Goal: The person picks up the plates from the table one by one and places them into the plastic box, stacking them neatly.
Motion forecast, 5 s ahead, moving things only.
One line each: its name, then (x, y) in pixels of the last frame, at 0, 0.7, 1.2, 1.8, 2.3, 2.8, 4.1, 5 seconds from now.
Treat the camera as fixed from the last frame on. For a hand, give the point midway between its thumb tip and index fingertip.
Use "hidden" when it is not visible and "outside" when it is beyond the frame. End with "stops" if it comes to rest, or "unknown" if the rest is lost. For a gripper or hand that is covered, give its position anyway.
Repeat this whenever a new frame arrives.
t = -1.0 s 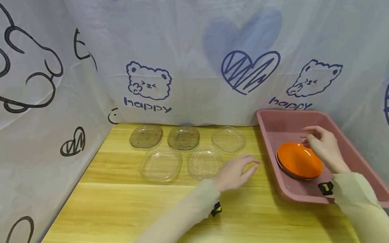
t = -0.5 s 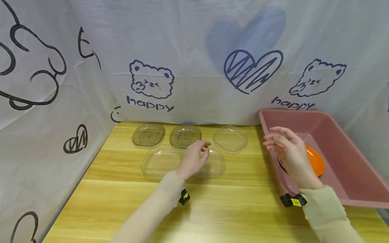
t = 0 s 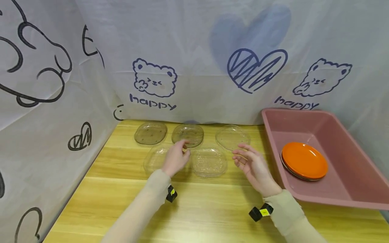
left hand: (189, 144) (170, 140) (158, 142) (152, 148) (152, 151) stops
right hand: (235, 146) (222, 152) (218, 155) (205, 157) (201, 157) (198, 157) (191, 158) (194, 158)

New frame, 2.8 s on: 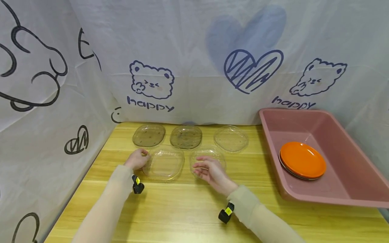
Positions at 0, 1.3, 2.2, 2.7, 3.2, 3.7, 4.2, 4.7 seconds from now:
clear gold-rimmed plate: (163, 163) (162, 163) (160, 164) (163, 160) (174, 155) (190, 153) (202, 151) (209, 151)
left hand: (151, 154) (151, 157) (150, 156) (153, 151) (164, 145) (178, 143) (186, 141) (191, 142)
right hand: (197, 159) (190, 160) (193, 159) (201, 156) (212, 153) (220, 150) (223, 146) (225, 142)

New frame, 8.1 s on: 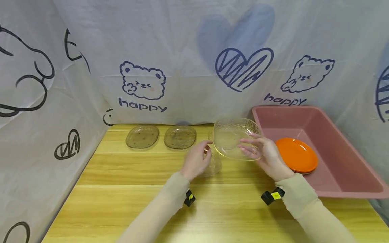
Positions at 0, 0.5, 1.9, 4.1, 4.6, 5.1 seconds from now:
clear gold-rimmed plate: (237, 139) (264, 133) hidden hidden hidden (295, 154)
left hand: (210, 144) (232, 149) (280, 180) stops
right hand: (247, 135) (271, 131) unknown

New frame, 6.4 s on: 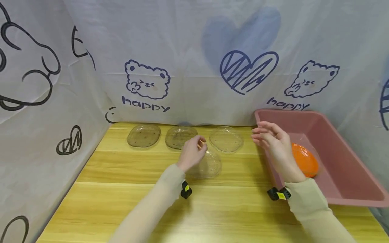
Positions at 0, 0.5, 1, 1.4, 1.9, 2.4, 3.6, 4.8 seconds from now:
clear textured plate: (206, 165) (206, 165) (206, 165) (206, 165) (203, 165) (199, 167) (194, 167) (208, 152)
left hand: (205, 142) (186, 148) (186, 159) (187, 160) (186, 161) (184, 161) (182, 153) (192, 140)
right hand: (253, 126) (226, 139) (221, 146) (222, 146) (221, 148) (220, 149) (219, 148) (222, 143)

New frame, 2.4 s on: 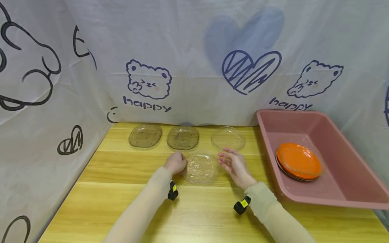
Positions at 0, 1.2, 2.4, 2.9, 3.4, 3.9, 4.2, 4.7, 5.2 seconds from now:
clear textured plate: (201, 168) (196, 168) (210, 152) (211, 153) (212, 153) (215, 153) (218, 150) (225, 146) (240, 141)
left hand: (186, 162) (183, 153) (193, 141) (194, 140) (195, 141) (193, 142) (194, 145) (202, 147) (215, 147)
right hand: (221, 149) (221, 148) (224, 144) (220, 144) (221, 145) (225, 147) (228, 146) (234, 143) (248, 138)

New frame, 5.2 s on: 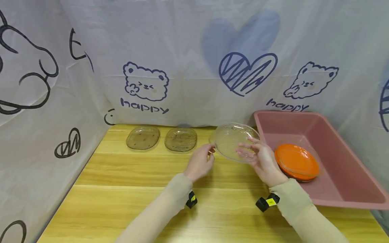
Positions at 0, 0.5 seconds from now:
clear textured plate: (237, 142) (258, 139)
left hand: (212, 149) (231, 152)
right hand: (245, 139) (263, 135)

